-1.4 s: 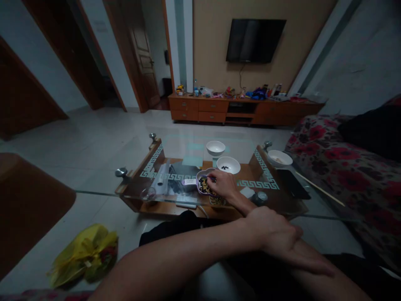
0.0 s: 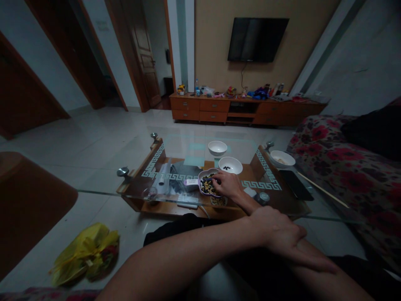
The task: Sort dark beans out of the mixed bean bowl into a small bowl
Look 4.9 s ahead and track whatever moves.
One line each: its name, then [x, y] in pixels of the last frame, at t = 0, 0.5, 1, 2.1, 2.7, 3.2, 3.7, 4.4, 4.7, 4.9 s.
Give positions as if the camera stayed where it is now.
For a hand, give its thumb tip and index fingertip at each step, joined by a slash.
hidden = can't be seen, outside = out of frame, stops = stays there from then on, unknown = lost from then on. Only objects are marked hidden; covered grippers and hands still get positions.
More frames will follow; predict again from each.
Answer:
purple tweezers: [213, 181] [235, 166] [220, 170] [216, 176] [215, 176] [216, 174] [216, 175] [220, 168] [244, 161] [231, 165]
left hand: [342, 277]/[296, 244] outside/[317, 253] [330, 275]/[288, 239] [335, 276]/[290, 241] [331, 275]/[289, 244] [331, 273]/[289, 242] [332, 275]/[289, 242] [340, 285]/[292, 247] outside/[306, 261] outside/[302, 256]
right hand: [214, 180]/[211, 179] [237, 167]/[234, 166] [216, 169]/[214, 170] [215, 178]/[213, 178] [213, 179]/[210, 177] [214, 176]/[212, 176] [213, 177]/[211, 177] [223, 168]/[221, 169] [244, 160]/[243, 160] [231, 165]/[230, 166]

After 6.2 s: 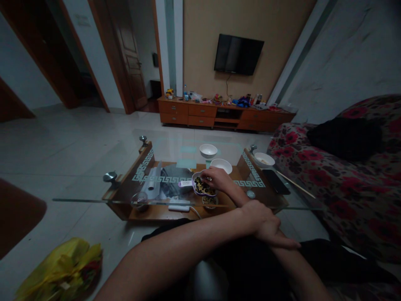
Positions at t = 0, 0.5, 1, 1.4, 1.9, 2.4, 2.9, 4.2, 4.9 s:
purple tweezers: [203, 176] [202, 174] [209, 170] [209, 170] [208, 169] [219, 159] [211, 168] [210, 169] [222, 160]
left hand: [304, 253]/[271, 229] [300, 247]/[269, 227] [305, 254]/[271, 230] [304, 251]/[272, 229] [301, 248]/[271, 229] [305, 258]/[273, 232] [304, 255]/[273, 231] [305, 251]/[272, 228] [311, 262]/[276, 234]
right hand: [204, 179]/[201, 176] [202, 176]/[198, 174] [208, 170]/[206, 169] [208, 170]/[208, 169] [208, 170]/[207, 170] [219, 159]/[218, 158] [210, 168]/[210, 169] [209, 171]/[209, 171] [221, 159]/[220, 160]

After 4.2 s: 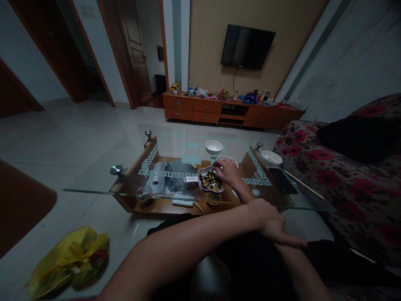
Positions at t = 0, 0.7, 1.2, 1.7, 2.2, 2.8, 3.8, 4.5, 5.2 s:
purple tweezers: [215, 166] [228, 156] [214, 165] [214, 165] [220, 160] [219, 163] [217, 164] [220, 163] [220, 165]
left hand: [313, 251]/[278, 227] [319, 263]/[282, 233] [312, 252]/[277, 228] [309, 248]/[276, 226] [311, 253]/[278, 229] [315, 257]/[282, 230] [313, 252]/[278, 229] [316, 258]/[279, 231] [316, 257]/[283, 230]
right hand: [214, 167]/[214, 167] [227, 156]/[226, 156] [213, 166]/[212, 167] [212, 166]/[212, 167] [220, 159]/[219, 161] [217, 164]/[216, 165] [216, 164]/[216, 165] [219, 164]/[219, 165] [219, 167]/[218, 168]

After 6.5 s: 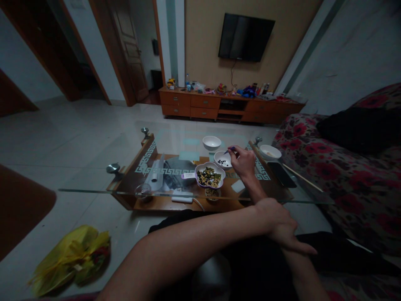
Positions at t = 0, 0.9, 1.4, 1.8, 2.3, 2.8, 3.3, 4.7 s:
purple tweezers: [230, 150] [206, 166] [206, 166] [207, 166] [206, 166] [205, 166] [235, 148] [207, 166]
left hand: [317, 260]/[286, 231] [309, 239]/[275, 222] [307, 239]/[274, 222] [302, 240]/[271, 225] [308, 239]/[276, 222] [306, 237]/[274, 221] [320, 262]/[286, 232] [303, 238]/[273, 221]
right hand: [229, 150]/[227, 150] [207, 167]/[203, 168] [206, 167]/[202, 167] [207, 166]/[203, 166] [207, 167]/[202, 167] [206, 167]/[202, 167] [235, 149]/[234, 147] [208, 167]/[202, 166]

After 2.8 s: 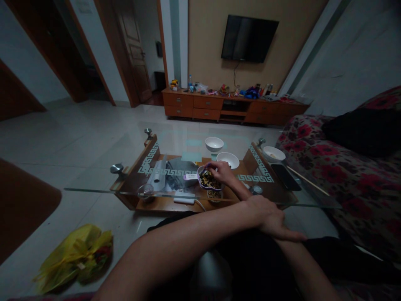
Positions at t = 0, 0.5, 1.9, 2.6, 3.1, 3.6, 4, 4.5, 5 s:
purple tweezers: [207, 167] [238, 150] [209, 167] [209, 167] [234, 152] [214, 163] [213, 165] [214, 161] [213, 165]
left hand: [311, 242]/[277, 224] [325, 269]/[290, 236] [307, 243]/[276, 224] [313, 248]/[277, 223] [326, 270]/[289, 236] [317, 254]/[282, 227] stops
right hand: [208, 168]/[204, 168] [238, 150]/[236, 148] [210, 168]/[204, 167] [211, 167]/[205, 166] [234, 152]/[232, 150] [213, 165]/[211, 166] [213, 167]/[209, 167] [215, 162]/[212, 163] [212, 166]/[210, 166]

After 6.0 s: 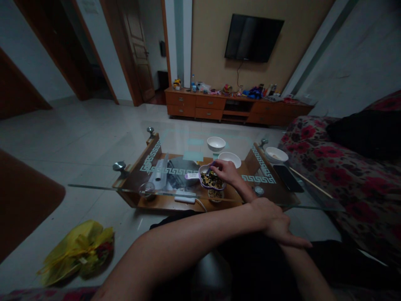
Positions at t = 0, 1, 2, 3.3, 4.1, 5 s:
purple tweezers: [212, 166] [213, 164] [215, 165] [230, 153] [214, 166] [220, 158]
left hand: [317, 252]/[282, 227] [317, 251]/[281, 226] [320, 257]/[287, 228] [323, 267]/[289, 237] [319, 255]/[286, 228] [320, 261]/[285, 232]
right hand: [211, 167]/[209, 167] [213, 165]/[211, 165] [214, 167]/[211, 167] [229, 155]/[228, 154] [214, 167]/[211, 168] [223, 158]/[220, 158]

